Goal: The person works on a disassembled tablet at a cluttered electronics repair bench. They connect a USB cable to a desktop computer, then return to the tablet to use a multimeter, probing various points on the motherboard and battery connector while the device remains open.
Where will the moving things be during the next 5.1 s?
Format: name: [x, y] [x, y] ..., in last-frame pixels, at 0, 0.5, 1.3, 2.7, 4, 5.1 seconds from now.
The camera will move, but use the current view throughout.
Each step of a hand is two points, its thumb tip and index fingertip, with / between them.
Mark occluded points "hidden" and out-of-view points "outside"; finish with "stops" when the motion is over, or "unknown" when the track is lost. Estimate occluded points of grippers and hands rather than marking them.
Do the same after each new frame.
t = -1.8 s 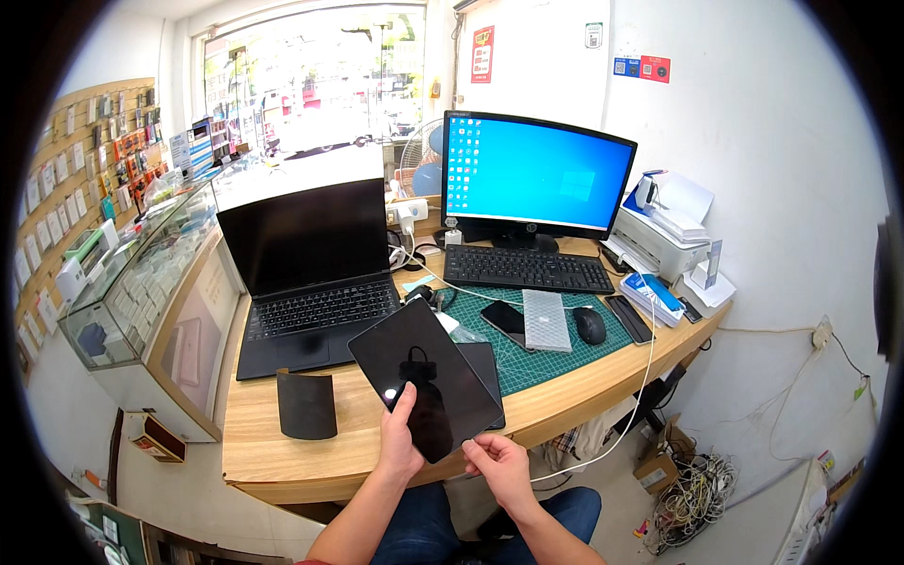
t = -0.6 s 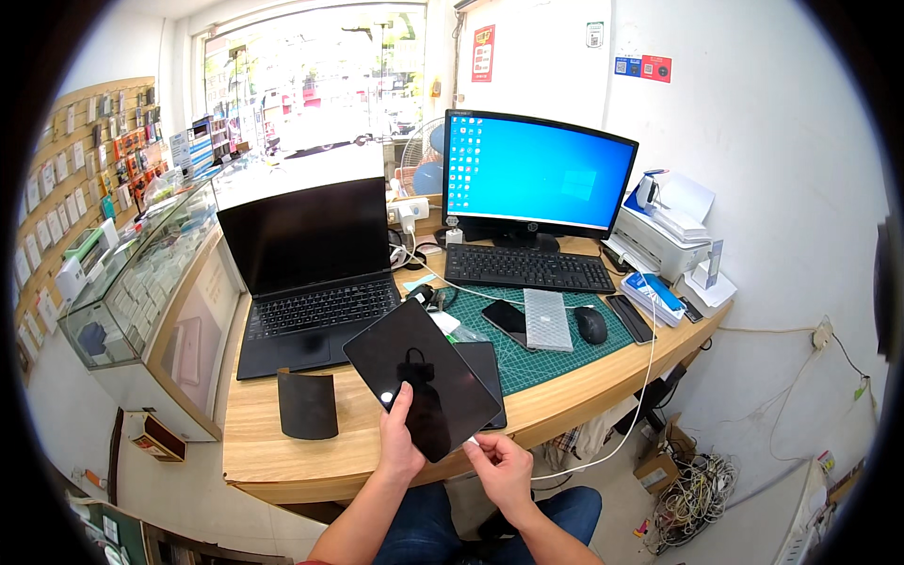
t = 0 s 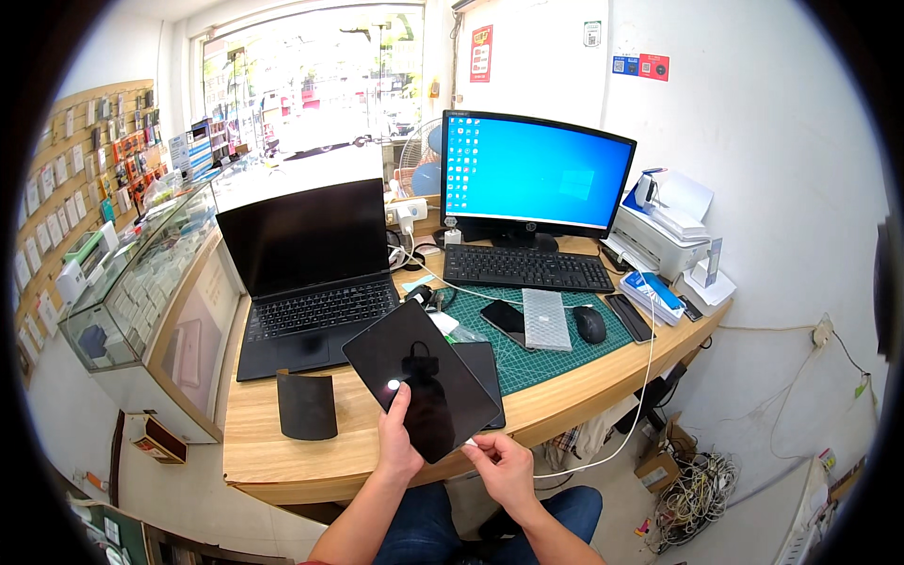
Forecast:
black tablet (body with motherboard): [421, 380] [421, 380] [417, 379] [419, 379] [413, 397] hidden
left hand: [404, 387]/[419, 384] [402, 385]/[420, 382] [399, 383]/[418, 378] [401, 383]/[420, 378] [382, 404]/[406, 395] unknown

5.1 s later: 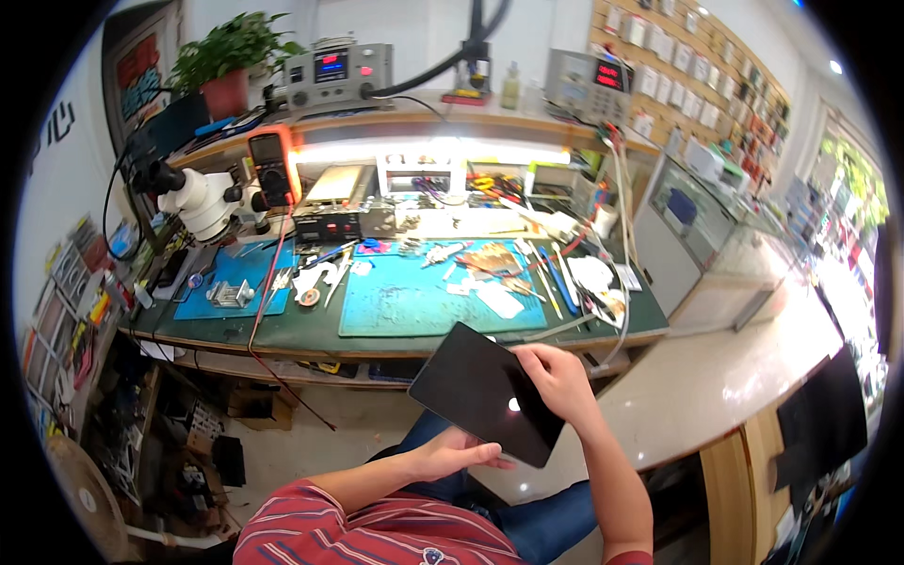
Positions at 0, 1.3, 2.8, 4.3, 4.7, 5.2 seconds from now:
black tablet (body with motherboard): [489, 394] [411, 323] [413, 333] [398, 329] [393, 320] [393, 320]
tablet screen panel: hidden [402, 317] [399, 318] [461, 299] [465, 315] [469, 313]
grey-white bench power cable: [626, 304] [626, 304] [626, 304] [626, 304] [607, 283] [617, 271]
left hand: [496, 445]/[514, 423] [351, 354]/[364, 344] [361, 293]/[360, 300] [453, 280]/[451, 286] [460, 306]/[461, 293] [461, 311]/[464, 289]
right hand: [521, 351]/[517, 350] [403, 298]/[405, 292] [373, 290]/[379, 296] [512, 324]/[512, 305] [553, 367]/[540, 355] [589, 312]/[587, 300]

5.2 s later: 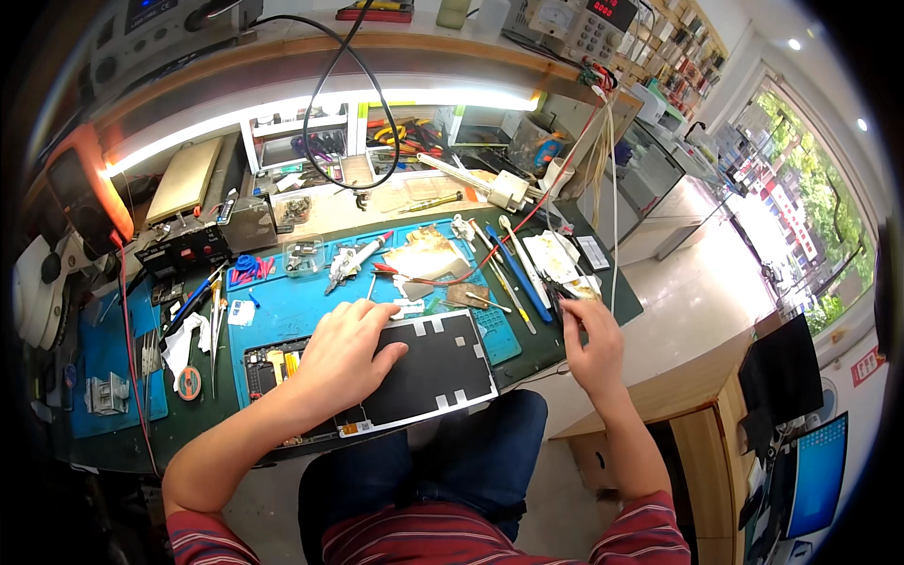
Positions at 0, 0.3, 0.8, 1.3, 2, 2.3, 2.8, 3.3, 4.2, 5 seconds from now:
tablet screen panel: [420, 370] [394, 349] stops
silver precision screwdriver: hidden hidden hidden [532, 157] [265, 361] [264, 363] [263, 358] [259, 363] [262, 352] [264, 351]
left hand: [398, 350]/[394, 314] [343, 356]/[335, 312] [385, 435]/[386, 405] [394, 429]/[389, 400] [277, 394]/[283, 371] [278, 395]/[285, 375] [273, 391]/[279, 371] [251, 378]/[240, 337] [283, 377]/[271, 334] [282, 382]/[278, 373]
right hand: [566, 318]/[565, 304] [532, 282]/[534, 276] [486, 233]/[491, 227] [515, 170]/[522, 162] [277, 353]/[247, 325] [277, 360]/[245, 332] [279, 367]/[252, 340] [274, 371]/[234, 340] [274, 361]/[224, 323] [284, 358]/[232, 318]

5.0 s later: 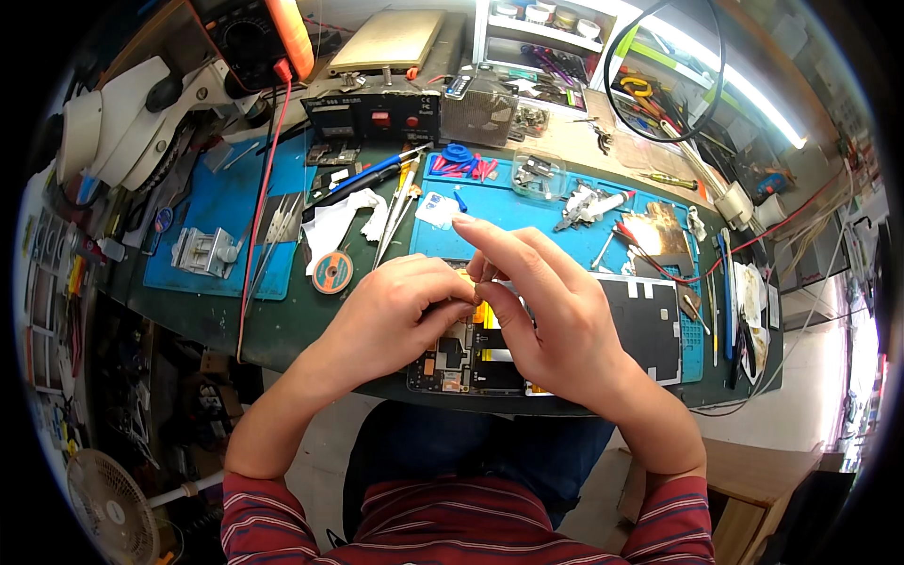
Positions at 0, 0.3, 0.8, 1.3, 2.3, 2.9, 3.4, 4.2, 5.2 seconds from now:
silver precision screwdriver: [484, 280] [483, 280] [486, 282] [478, 283] [662, 187] [487, 291] [478, 294] stops
left hand: [465, 313]/[465, 301] [464, 312]/[466, 300] [471, 314]/[476, 283] [476, 310]/[476, 268] [544, 179]/[545, 170] [449, 322]/[466, 308] [453, 326]/[462, 315] [467, 329]/[478, 259] [470, 325]/[466, 278]
right hand: [498, 293]/[462, 223] [496, 288]/[457, 232] [482, 306]/[455, 239] [486, 290]/[452, 226] [661, 187]/[709, 129] [497, 295]/[467, 230] [486, 304]/[451, 248] [481, 304]/[438, 255] [476, 300]/[438, 244]

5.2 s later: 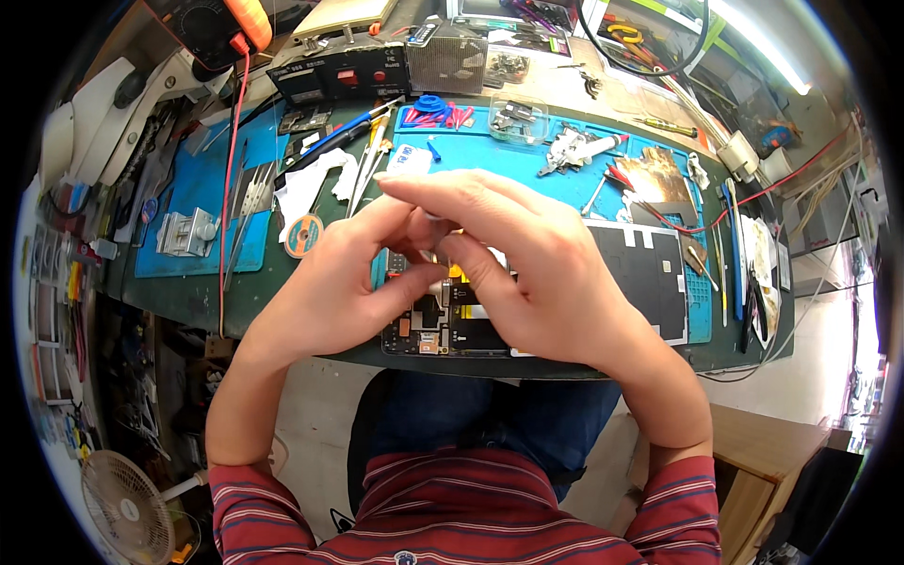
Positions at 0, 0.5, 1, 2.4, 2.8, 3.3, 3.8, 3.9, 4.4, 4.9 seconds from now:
silver precision screwdriver: [441, 247] [439, 244] [489, 189] [656, 105] [651, 106] [650, 110] [647, 117] [650, 118] stops
left hand: [444, 279]/[438, 229] [441, 285]/[430, 235] [439, 283]/[437, 253] [494, 113]/[522, 97] [488, 115]/[533, 92] [495, 118]/[515, 99] [510, 117]/[521, 102] [509, 118]/[521, 102] [505, 116]/[514, 102] [506, 117]/[506, 111]
right hand: [443, 249]/[387, 186] [452, 247]/[393, 178] [488, 200]/[463, 108] [670, 95]/[700, 48] [665, 95]/[692, 48] [675, 99]/[700, 50] [674, 107]/[699, 55] [672, 105]/[701, 54] [664, 114]/[698, 61] [662, 113]/[693, 56]

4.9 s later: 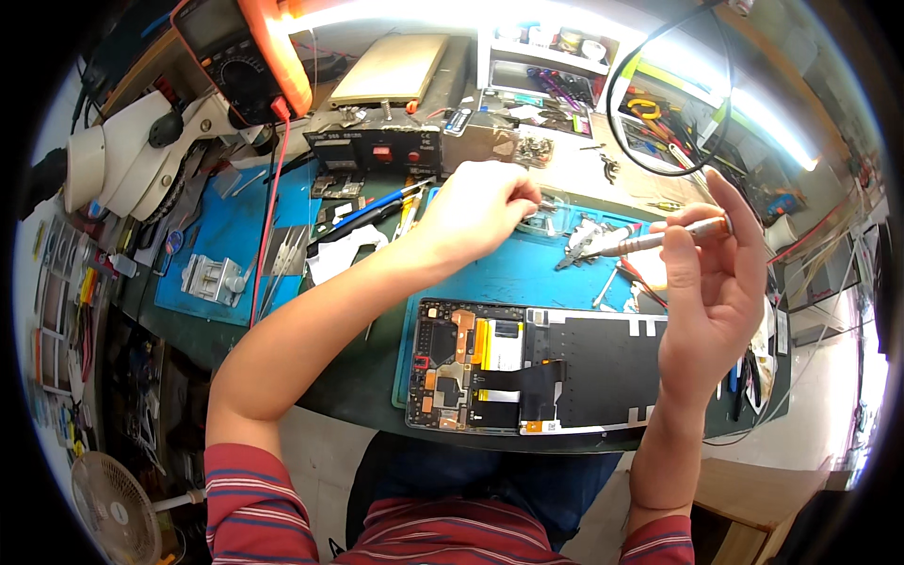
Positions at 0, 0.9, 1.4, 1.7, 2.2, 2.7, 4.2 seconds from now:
silver precision screwdriver: [657, 239] [660, 228] [725, 285] [729, 286] hidden hidden hidden
red multimeter probe with lead: hidden hidden [246, 380] [246, 380] [246, 380] [312, 471] [593, 399]
black multimeter probe with lead: hidden hidden hidden hidden hidden [334, 476] [590, 399]
left hand: [527, 205]/[527, 197] [520, 208]/[520, 197] [430, 331]/[438, 316] [420, 373]/[430, 356] [343, 417]/[328, 406] [321, 467]/[317, 458] [485, 355]/[520, 300]
right hand: [671, 229]/[706, 169] [674, 217]/[703, 166] [723, 297]/[727, 262] [731, 303]/[735, 283] [550, 476]/[549, 471] [376, 491]/[367, 447] [565, 409]/[572, 368]

